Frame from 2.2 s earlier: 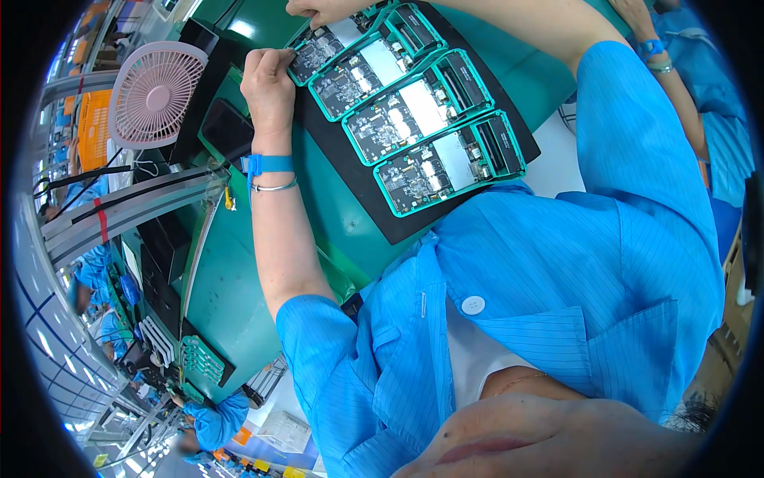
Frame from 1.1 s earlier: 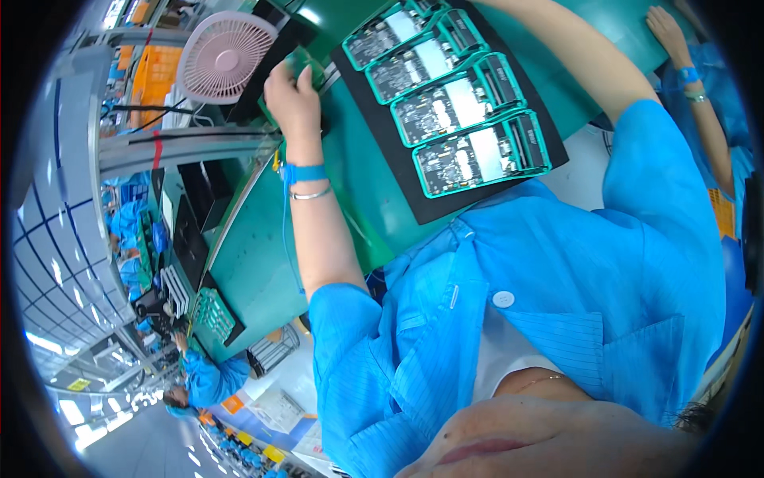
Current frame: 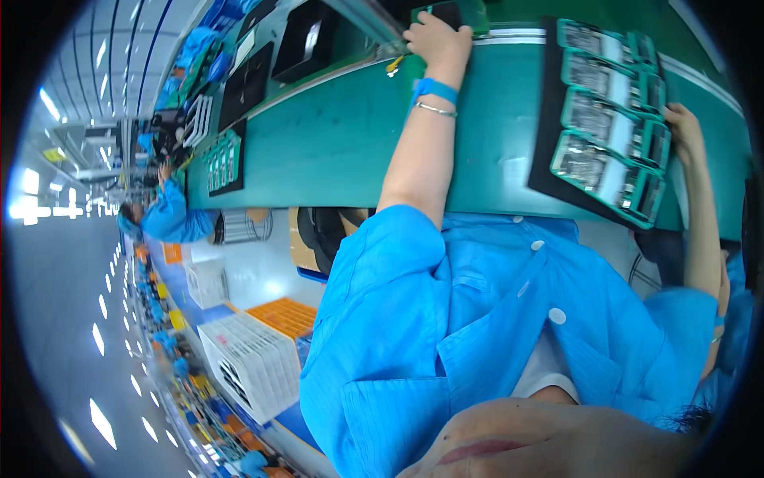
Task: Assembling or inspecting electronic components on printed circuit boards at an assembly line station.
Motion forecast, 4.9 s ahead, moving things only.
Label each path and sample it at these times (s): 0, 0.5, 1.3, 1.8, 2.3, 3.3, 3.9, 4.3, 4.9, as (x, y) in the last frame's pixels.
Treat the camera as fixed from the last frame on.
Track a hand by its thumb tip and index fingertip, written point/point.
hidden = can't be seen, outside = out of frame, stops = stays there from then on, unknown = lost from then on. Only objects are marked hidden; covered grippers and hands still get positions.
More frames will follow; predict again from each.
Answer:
black tray with four teal circuit board housings: (603, 117) (647, 85) (366, 63) stops
black tray with four teal circuit board housings: (226, 160) (226, 160) (228, 159) (225, 163) (241, 154) (235, 147) (294, 127) (285, 126) (285, 126)
smartphone: (443, 20) (397, 41) (248, 98) stops
metal tweezers: hidden hidden (580, 89) (426, 69) (303, 84) hidden (391, 112) hidden hidden
thin green pry stick: hidden hidden hidden hidden (233, 213) (251, 180) (215, 130) (203, 111) (207, 107)
left hand: (460, 32)/(417, 21) (431, 41)/(373, 25) (244, 177)/(246, 187) (236, 178)/(248, 175) (243, 201)/(251, 203) (253, 185)/(254, 175) (201, 128)/(203, 130) (206, 113)/(201, 112) (205, 109)/(205, 108)
right hand: (660, 101)/(658, 100) (681, 46)/(679, 43) (569, 87)/(569, 95) (540, 72)/(540, 80) (290, 99)/(303, 106) (298, 132)/(312, 109) (385, 106)/(395, 98) (410, 116)/(420, 111) (383, 113)/(395, 110)

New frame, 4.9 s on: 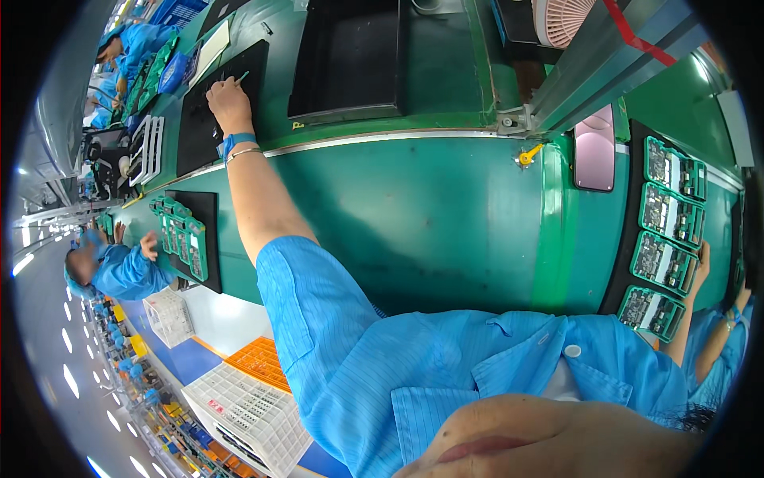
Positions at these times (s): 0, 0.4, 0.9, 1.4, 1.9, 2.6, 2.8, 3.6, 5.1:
metal tweezers: hidden hidden (696, 244) (652, 267) (670, 137) (641, 113) (645, 115) (656, 157) (652, 188)
thin green pry stick: (240, 79) (244, 77) (193, 129) (617, 228) (622, 208) (600, 191) (602, 192) (605, 202) (609, 203)
bunch of small black flex cable components: (227, 81) (236, 75) (228, 105) (650, 302) (656, 267) (651, 242) (650, 241) (641, 252) (647, 254)
left hand: (237, 82)/(234, 79) (239, 81)/(237, 75) (216, 107)/(223, 95) (625, 256)/(620, 254) (636, 227)/(631, 233) (621, 205)/(617, 208) (622, 213)/(620, 209) (619, 227)/(620, 220) (627, 222)/(624, 218)
right hand: (695, 243)/(696, 239) (695, 242)/(694, 243) (695, 237)/(693, 234) (656, 263)/(656, 247) (671, 156)/(675, 149) (646, 125)/(650, 119) (648, 128)/(650, 117) (655, 174)/(657, 161) (638, 214)/(645, 192)

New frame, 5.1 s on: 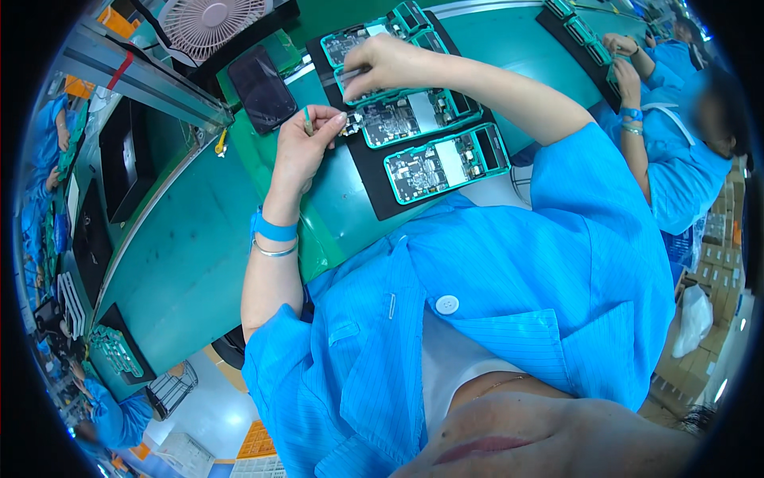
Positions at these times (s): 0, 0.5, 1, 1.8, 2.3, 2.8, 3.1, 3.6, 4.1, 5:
metal tweezers: (353, 72) (381, 81) (382, 90) (407, 141) (407, 149) (406, 152) (406, 153) (404, 153) (447, 118) (416, 147)
thin green pry stick: (308, 119) (322, 124) (335, 129) (371, 162) (370, 160) (369, 161) (368, 160) (371, 159) (373, 146) hidden
bunch of small black flex cable components: (352, 123) (364, 132) (376, 139) (392, 152) hidden hidden hidden hidden hidden hidden
left hand: (343, 117)/(342, 117) (355, 128)/(357, 123) (367, 136)/(370, 132) (393, 159)/(388, 145) (391, 163)/(387, 151) (392, 164)/(387, 153) (392, 163)/(387, 153) (394, 163)/(388, 152) (375, 160)/(378, 129) (383, 170)/(394, 160)
right hand: (352, 102)/(355, 80) (398, 93)/(396, 80) (394, 96)/(396, 83) (421, 147)/(425, 135) (423, 147)/(424, 138) (428, 146)/(425, 137) (430, 147)/(425, 139) (430, 148)/(427, 141) (444, 118)/(449, 106) (438, 145)/(444, 135)

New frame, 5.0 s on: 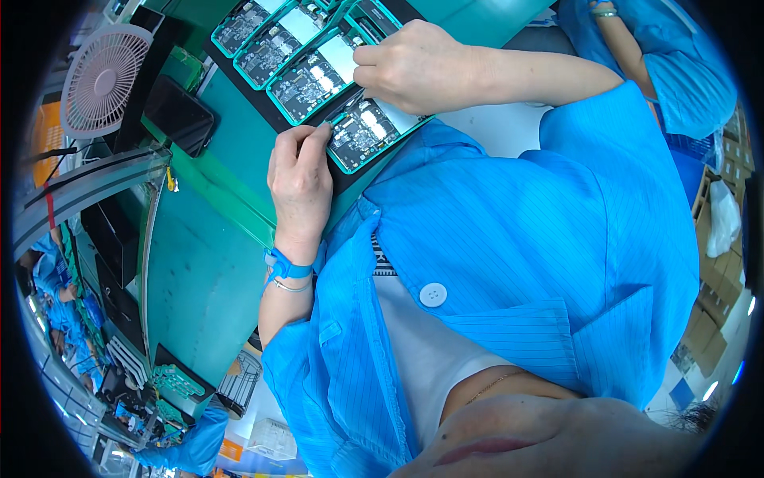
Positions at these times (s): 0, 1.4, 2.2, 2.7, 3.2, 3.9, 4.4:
metal tweezers: (347, 104) (335, 102) (294, 61) (292, 64) (293, 64) (293, 64) (251, 37)
left hand: (322, 142)/(327, 129) (322, 144)/(328, 133) (269, 87)/(268, 84) (275, 93)/(277, 88) unknown
right hand: (373, 91)/(375, 78) (376, 85)/(363, 82) (320, 40)/(323, 25) (312, 44)/(315, 33) (311, 45)/(314, 32) (315, 45)/(317, 33) (270, 11)/(274, 4)

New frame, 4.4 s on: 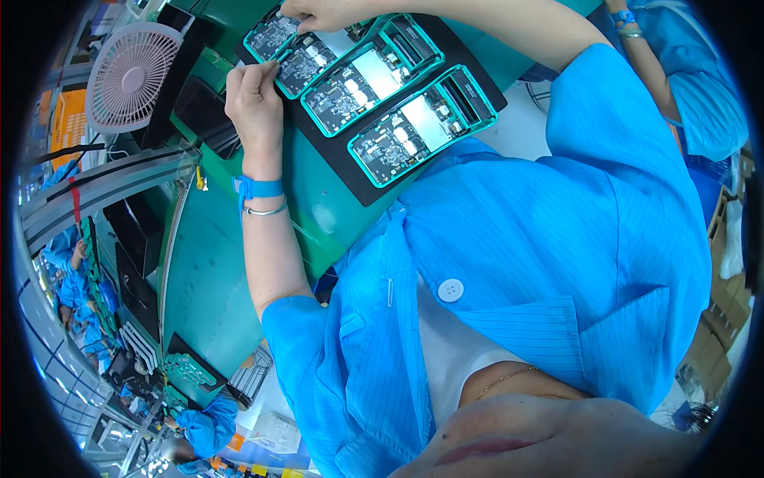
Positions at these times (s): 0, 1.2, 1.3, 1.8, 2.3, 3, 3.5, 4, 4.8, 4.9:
metal tweezers: (286, 45) (290, 49) (290, 48) (289, 49) (289, 49) (263, 22) (265, 23) (265, 24) hidden hidden
right hand: (305, 21)/(309, 14) (307, 28)/(309, 20) (308, 27)/(309, 20) (306, 25)/(306, 20) (309, 29)/(306, 22) (281, 4)/outside (282, 7)/outside (284, 8)/outside outside outside

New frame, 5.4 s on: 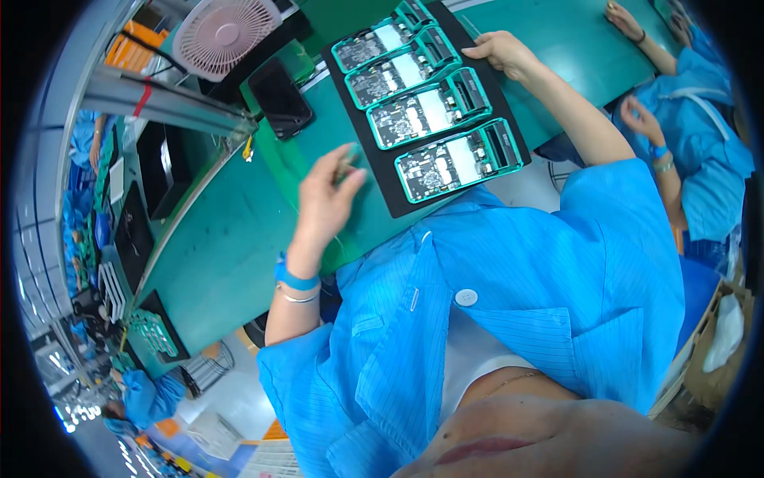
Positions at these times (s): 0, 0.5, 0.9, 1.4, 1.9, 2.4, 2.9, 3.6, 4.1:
black tray with four teal circuit board housings: (421, 105) (492, 36) (496, 20) (446, 38) (486, 82) stops
black tray with four teal circuit board housings: (155, 330) (146, 340) (158, 330) (157, 320) (161, 310) (172, 303) (256, 280) (304, 214) (385, 141)
thin green pry stick: (350, 160) (239, 271) (198, 321) (177, 352) (179, 343) (210, 345) (268, 344) (290, 254) hidden
left hand: (356, 175)/(345, 146) (175, 334)/(174, 341) (187, 342)/(194, 345) (183, 331)/(185, 337) (186, 332)/(185, 330) (199, 318)/(200, 317) (285, 329)/(268, 311) (298, 257)/(285, 245) (151, 272)/(152, 274)
right hand: (462, 47)/(468, 46) outside outside (463, 18)/(456, 12) (413, 71)/(409, 71) (276, 179)/(284, 181) (243, 208)/(248, 212) (349, 149)/(345, 141) (416, 115)/(416, 102)

